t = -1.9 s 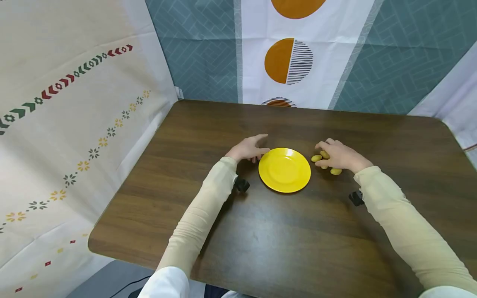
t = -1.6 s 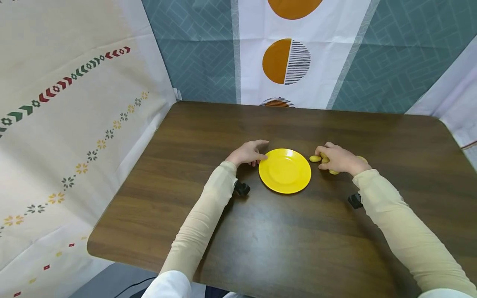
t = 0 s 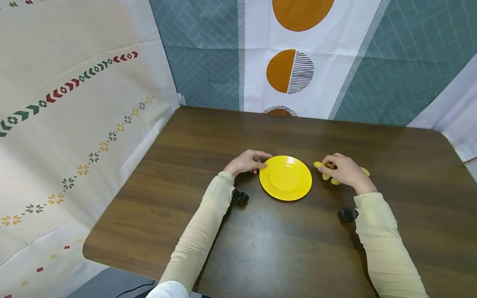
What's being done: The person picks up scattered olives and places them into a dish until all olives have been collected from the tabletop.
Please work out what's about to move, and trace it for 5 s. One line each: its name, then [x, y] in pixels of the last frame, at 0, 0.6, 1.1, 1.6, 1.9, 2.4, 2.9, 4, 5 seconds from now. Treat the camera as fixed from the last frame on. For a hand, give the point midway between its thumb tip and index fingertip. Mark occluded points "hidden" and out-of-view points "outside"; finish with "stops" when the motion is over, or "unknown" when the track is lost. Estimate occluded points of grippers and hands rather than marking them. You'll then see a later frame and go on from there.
yellow-green olive: [318, 165] [320, 158] [326, 148] [316, 151] [308, 154] [296, 164] [290, 180] stops
right hand: [318, 169] [321, 163] [326, 152] [317, 155] [308, 158] [297, 168] [289, 183] [318, 169] [323, 178]

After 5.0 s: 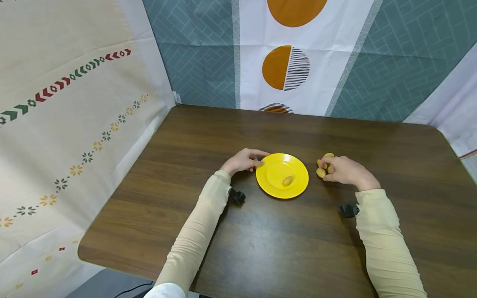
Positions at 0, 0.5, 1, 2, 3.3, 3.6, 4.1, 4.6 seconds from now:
yellow-green olive: [320, 172] [320, 166] [320, 156] [304, 157] [285, 168] [286, 172] stops
right hand: [320, 175] [320, 168] [320, 157] [305, 159] [285, 172] [285, 173] [287, 173] [300, 165]

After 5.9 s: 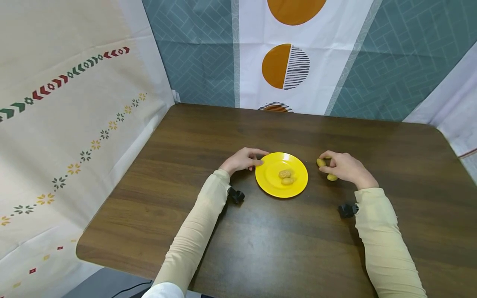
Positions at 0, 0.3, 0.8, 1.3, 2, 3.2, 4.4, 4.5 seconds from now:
yellow-green olive: [321, 163] [322, 166] [323, 166] [321, 166] [317, 168] [317, 156] [298, 168] [295, 172]
right hand: [319, 165] [319, 167] [321, 168] [319, 169] [318, 168] [320, 158] [300, 170] [300, 171]

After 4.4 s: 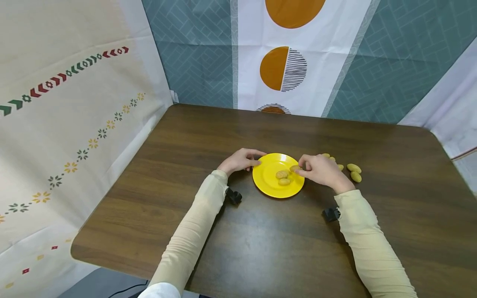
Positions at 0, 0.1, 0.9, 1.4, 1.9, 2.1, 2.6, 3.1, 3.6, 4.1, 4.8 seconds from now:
yellow-green olive: [341, 167] [341, 167] [341, 167] [341, 167] [341, 167] [341, 167] [339, 167] [337, 167] [336, 160] [339, 152] [341, 150]
right hand: [297, 171] [297, 171] [297, 171] [312, 162] [327, 163] [331, 167] [329, 169] [330, 171] [330, 161] [335, 152] [342, 153]

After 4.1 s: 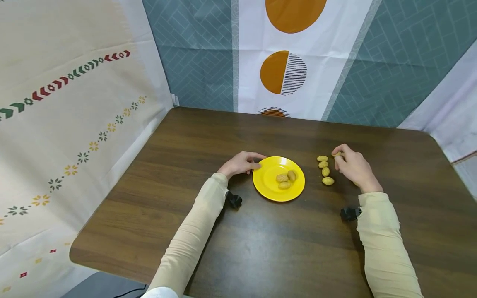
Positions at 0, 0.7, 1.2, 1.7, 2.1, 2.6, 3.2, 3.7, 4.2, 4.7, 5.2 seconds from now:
yellow-green olive: [339, 155] [341, 153] [341, 153] [345, 158] [339, 157] [331, 151] [319, 150] [304, 155] [291, 163] [288, 169] [280, 170]
right hand: [335, 155] [342, 156] [334, 161] [340, 160] [336, 157] [330, 152] [317, 151] [301, 156] [289, 165] [286, 172] [289, 170]

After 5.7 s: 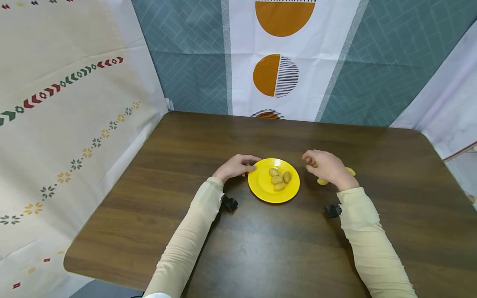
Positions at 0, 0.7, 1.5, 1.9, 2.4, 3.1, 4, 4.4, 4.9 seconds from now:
yellow-green olive: [319, 172] [319, 172] [317, 163] [279, 149] [279, 149] [271, 142] [272, 157] [270, 165] [275, 168]
right hand: [303, 165] [317, 167] [316, 164] [314, 163] [284, 151] [285, 147] [284, 161] [281, 170] [285, 168]

